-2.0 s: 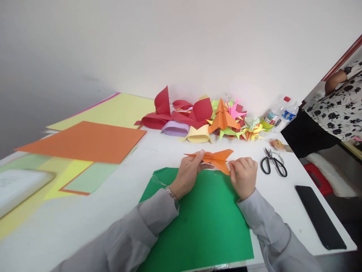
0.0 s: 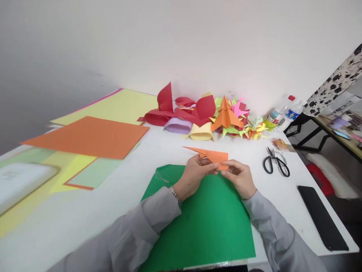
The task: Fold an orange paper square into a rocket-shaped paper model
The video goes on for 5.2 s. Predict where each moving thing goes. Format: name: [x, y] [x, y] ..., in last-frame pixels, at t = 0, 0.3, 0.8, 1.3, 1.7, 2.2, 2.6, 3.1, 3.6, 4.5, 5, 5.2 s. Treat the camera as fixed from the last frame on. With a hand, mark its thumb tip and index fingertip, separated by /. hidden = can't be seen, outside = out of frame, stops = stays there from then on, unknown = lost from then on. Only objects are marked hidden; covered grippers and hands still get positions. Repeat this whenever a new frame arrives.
left hand: [221, 164]/[217, 157] [221, 164]/[218, 156] [222, 166]/[221, 160] [223, 168]/[222, 163] [224, 170]/[222, 165] [222, 167]/[220, 164] [224, 169]/[221, 161] [223, 166]/[220, 161] [222, 166]/[219, 162] [223, 167]/[220, 163] [224, 169]/[220, 170] [224, 170]/[220, 168]
right hand: [221, 172]/[221, 165] [222, 171]/[221, 165] [221, 171]/[221, 167] [222, 169]/[224, 168] [223, 168]/[225, 167] [226, 163]/[228, 166] [225, 164]/[227, 167] [223, 167]/[226, 165] [224, 167]/[226, 165] [223, 167]/[223, 168] [221, 168]/[221, 173] [221, 168]/[221, 172]

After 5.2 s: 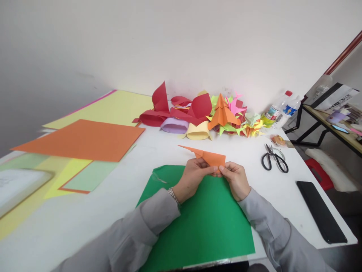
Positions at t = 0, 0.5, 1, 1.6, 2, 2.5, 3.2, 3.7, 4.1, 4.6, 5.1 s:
orange folded paper rocket: [211, 159] [212, 157] [212, 157] [210, 158] [213, 156] [216, 154] [219, 154] [222, 152] [223, 155] [217, 157] [224, 160]
left hand: [221, 169]/[218, 167] [220, 166]/[218, 165] [219, 166]/[214, 168] [220, 166]/[215, 166] [216, 160]/[216, 164] [220, 169]/[218, 161] [219, 167]/[216, 160] [215, 162]/[215, 159] [209, 157]/[210, 154] [208, 161]/[213, 159] [210, 158]/[215, 154]
right hand: [219, 167]/[219, 171] [220, 165]/[220, 170] [221, 164]/[218, 170] [220, 164]/[219, 170] [220, 164]/[220, 169] [214, 169]/[216, 172] [216, 168]/[219, 174] [222, 164]/[230, 152] [231, 162]/[250, 148] [221, 171]/[219, 159] [222, 165]/[220, 160]

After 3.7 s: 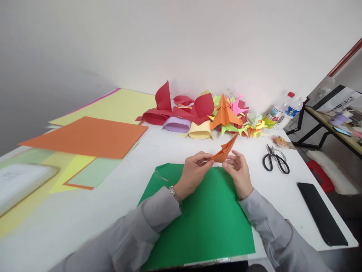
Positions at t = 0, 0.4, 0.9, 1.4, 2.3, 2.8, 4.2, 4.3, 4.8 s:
orange folded paper rocket: [223, 152] [225, 154] [219, 157] [226, 160] [228, 157] [227, 156] stops
left hand: [217, 161]/[216, 158] [211, 156]/[212, 154] [210, 160]/[215, 158] [212, 157]/[216, 153] [221, 166]/[225, 162] [220, 162]/[222, 164] [220, 163]/[221, 163] [220, 162]/[221, 163] [221, 164]/[221, 166]
right hand: [223, 164]/[231, 152] [233, 162]/[252, 148] [223, 170]/[220, 158] [223, 165]/[221, 160] [223, 164]/[222, 161] [223, 165]/[223, 159] [223, 163]/[222, 162] stops

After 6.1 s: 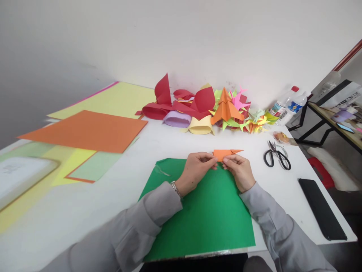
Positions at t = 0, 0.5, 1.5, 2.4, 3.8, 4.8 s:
left hand: [220, 160]/[218, 162] [220, 160]/[218, 162] [223, 159]/[212, 158] [219, 154]/[215, 153] [222, 168]/[220, 157] [222, 163]/[221, 155]
right hand: [223, 160]/[223, 159] [222, 160]/[223, 160] [223, 160]/[224, 159] [220, 163]/[222, 160] [219, 164]/[221, 162] [220, 161]/[223, 171]

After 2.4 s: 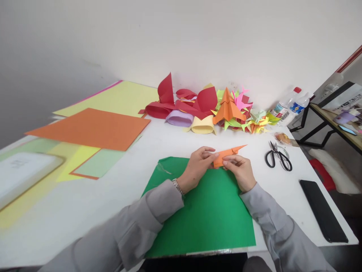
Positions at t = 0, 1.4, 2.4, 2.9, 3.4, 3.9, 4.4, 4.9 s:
left hand: [221, 154]/[217, 153] [224, 168]/[221, 156] [224, 163]/[222, 155] [224, 166]/[222, 154] [225, 165]/[220, 151] [227, 164]/[224, 156] [225, 163]/[219, 154] [225, 163]/[220, 153]
right hand: [222, 162]/[223, 159] [221, 164]/[223, 161] [222, 160]/[224, 170] [222, 161]/[225, 170] [222, 161]/[227, 169] [222, 160]/[227, 167] [223, 158]/[230, 167] [225, 157]/[230, 166]

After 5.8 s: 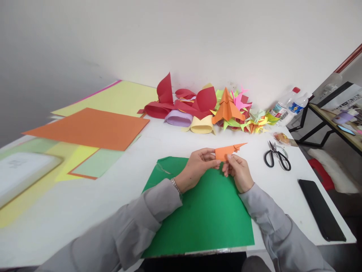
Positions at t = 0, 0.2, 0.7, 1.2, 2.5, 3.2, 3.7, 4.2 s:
orange folded paper rocket: [227, 152] [228, 152] [228, 153] [230, 172] [237, 158] [238, 147] [240, 151] [240, 154]
left hand: [223, 162]/[218, 153] [225, 163]/[222, 156] [224, 161]/[222, 157] [218, 151]/[219, 146] [218, 154]/[214, 157] [226, 163]/[222, 169] [232, 170]/[226, 178] [231, 173]/[226, 183]
right hand: [227, 154]/[226, 166] [224, 157]/[227, 167] [227, 156]/[228, 168] [232, 166]/[229, 170] [226, 161]/[224, 156] [230, 154]/[230, 153] [227, 161]/[227, 163] [224, 163]/[227, 167]

